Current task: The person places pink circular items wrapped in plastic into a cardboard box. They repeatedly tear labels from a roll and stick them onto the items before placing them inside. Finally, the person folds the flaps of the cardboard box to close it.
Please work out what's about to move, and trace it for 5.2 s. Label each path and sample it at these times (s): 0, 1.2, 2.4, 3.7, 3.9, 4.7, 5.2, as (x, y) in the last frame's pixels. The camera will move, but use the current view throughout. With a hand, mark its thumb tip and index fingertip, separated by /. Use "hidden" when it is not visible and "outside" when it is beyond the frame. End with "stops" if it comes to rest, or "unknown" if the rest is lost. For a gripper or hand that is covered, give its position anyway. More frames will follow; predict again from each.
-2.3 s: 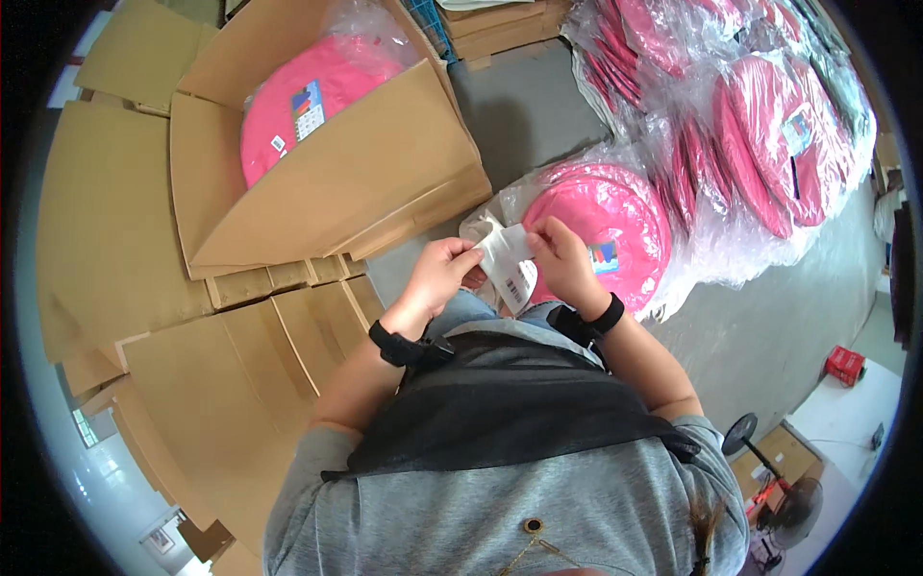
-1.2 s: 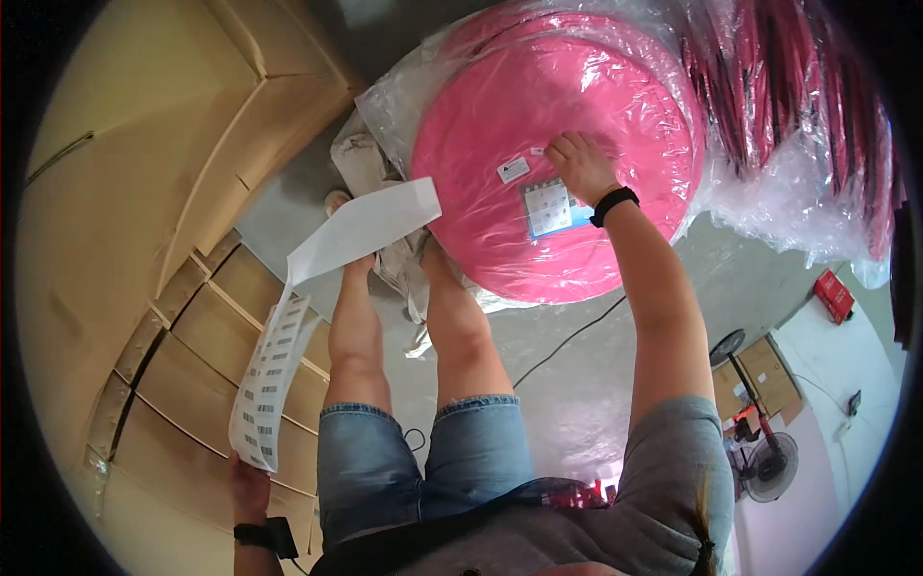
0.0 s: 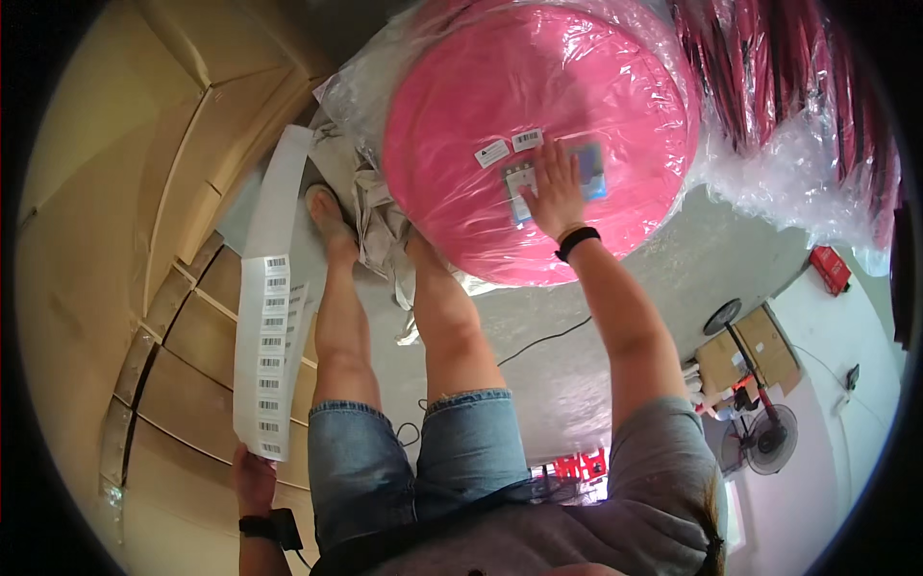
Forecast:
white strip of barcode labels: (268, 295) (238, 258) (229, 263) (202, 325) (199, 341) (194, 370) (185, 403)
small barcode sticker: (528, 140) hidden (519, 119) hidden hidden hidden hidden
pink round item in plastic wrap: (537, 144) (537, 144) (535, 142) outside hidden hidden hidden
left hand: (239, 445)/(248, 431) (218, 430)/(228, 421) (178, 403)/(186, 399) (187, 406)/(191, 400) (188, 411)/(191, 405) (235, 435)/(237, 436) (223, 464)/(227, 460)
right hand: (522, 183)/(536, 145) (482, 158)/(518, 131) (499, 265)/(484, 247) unknown

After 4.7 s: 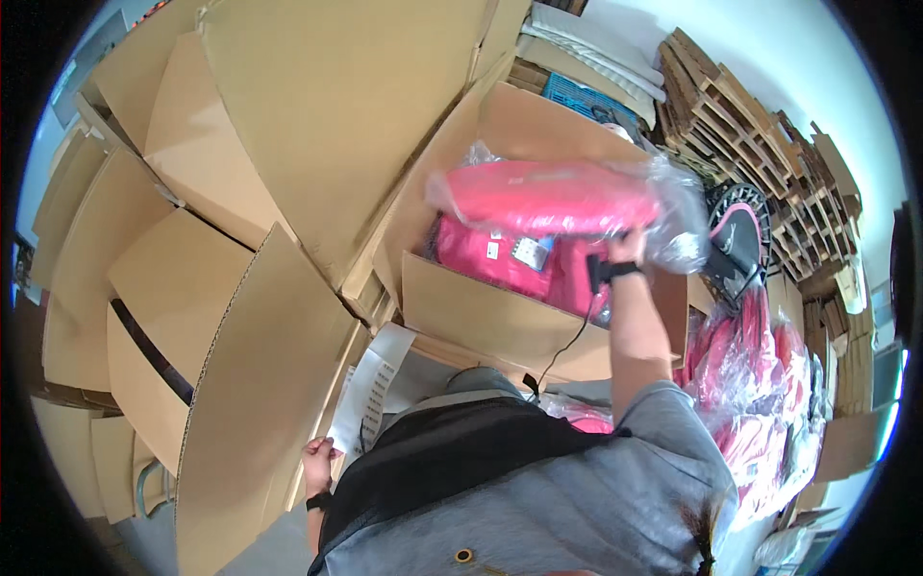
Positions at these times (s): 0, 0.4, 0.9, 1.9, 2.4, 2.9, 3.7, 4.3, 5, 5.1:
white strip of barcode labels: (369, 386) (371, 391) (376, 411) outside hidden (63, 277) (186, 333) (186, 333) hidden hidden
pink round item in plastic wrap: (551, 199) (529, 213) stops
large cardboard box: (537, 252) (537, 252) (537, 252) (537, 252) (537, 252) (537, 252) (537, 252) (537, 252) (521, 234) (519, 238)
left hand: (329, 440)/(331, 443) (337, 445)/(343, 448) (334, 458)/(329, 453) unknown
right hand: (621, 217)/(618, 205) (551, 227)/(540, 231) (520, 263)/(507, 254) (259, 413)/(228, 363) (271, 411)/(228, 373) (332, 389)/(303, 337) (303, 401)/(269, 347) (533, 385)/(538, 350) (561, 282)/(579, 250) (557, 287)/(574, 255)

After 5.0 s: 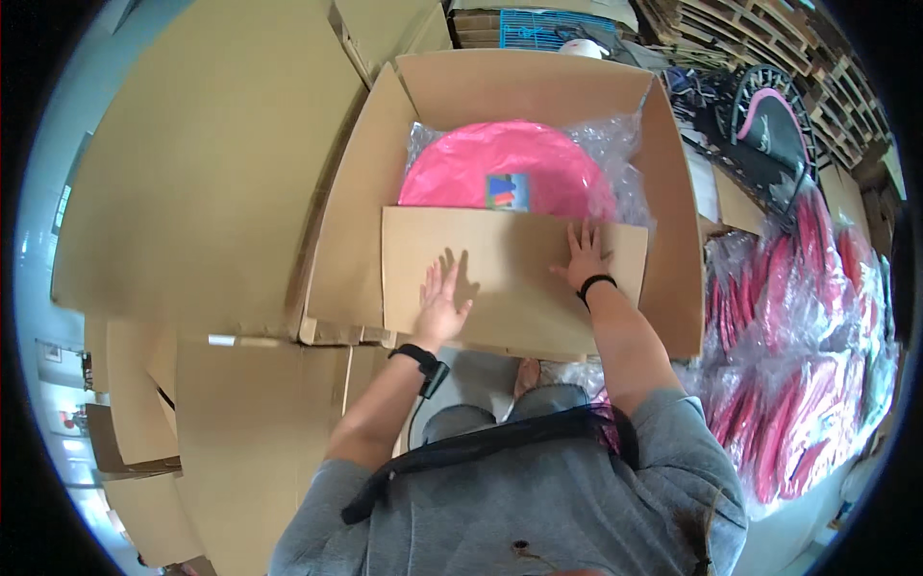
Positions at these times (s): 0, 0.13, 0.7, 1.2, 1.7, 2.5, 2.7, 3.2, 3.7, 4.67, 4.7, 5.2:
large cardboard box: (508, 216) (512, 214) (517, 218) (518, 226) (516, 223) (520, 226) (515, 230) (514, 219) (485, 202) (504, 215) stops
left hand: (466, 302)/(454, 262) (477, 295)/(465, 258) (494, 246)/(483, 221) (495, 257)/(483, 233) (495, 258)/(482, 235) (500, 257)/(489, 235) (498, 256)/(486, 235) (498, 250)/(487, 229) (503, 253)/(491, 231) (495, 233)/(494, 213) (495, 234)/(494, 215) (495, 218)/(489, 201)
right hand: (555, 270)/(572, 224) (557, 275)/(573, 229) (600, 197)/(624, 185) (622, 209)/(621, 215) (614, 176)/(615, 190) (569, 326)/(566, 321) (614, 473)/(616, 470) outside (542, 110)/(546, 91) (535, 229)/(522, 201) (537, 227)/(522, 198) (529, 218)/(525, 211)

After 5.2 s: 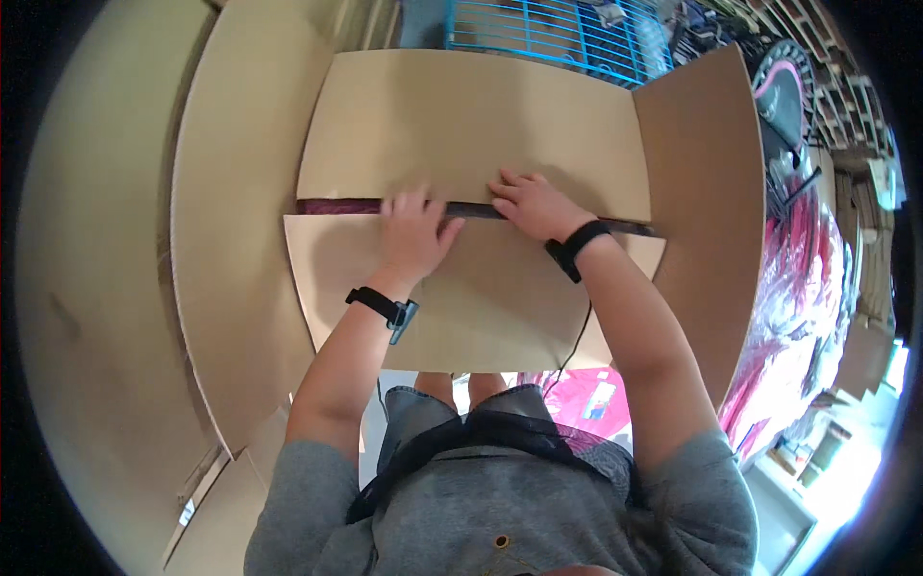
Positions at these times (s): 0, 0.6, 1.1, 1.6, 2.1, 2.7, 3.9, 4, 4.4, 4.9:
large cardboard box: (473, 213) (486, 210) (481, 219) (499, 213) (501, 205) (474, 200) (479, 212) (482, 214) (485, 200) (486, 188)
left hand: (452, 221)/(441, 190) (443, 192)/(421, 162) (450, 197)/(420, 159) (523, 180)/(504, 147) (512, 183)/(493, 153) (470, 196)/(478, 169) (427, 233)/(396, 197) (441, 234)/(413, 202) (443, 241)/(417, 208) unknown
right hand: (500, 208)/(492, 189) (751, 342)/(770, 291) (603, 349)/(610, 307) (674, 253)/(658, 251) (657, 223)/(646, 214) (557, 225)/(609, 190) (563, 217)/(607, 186) (565, 220)/(606, 191) (476, 238)/(497, 203) (465, 252)/(496, 212)

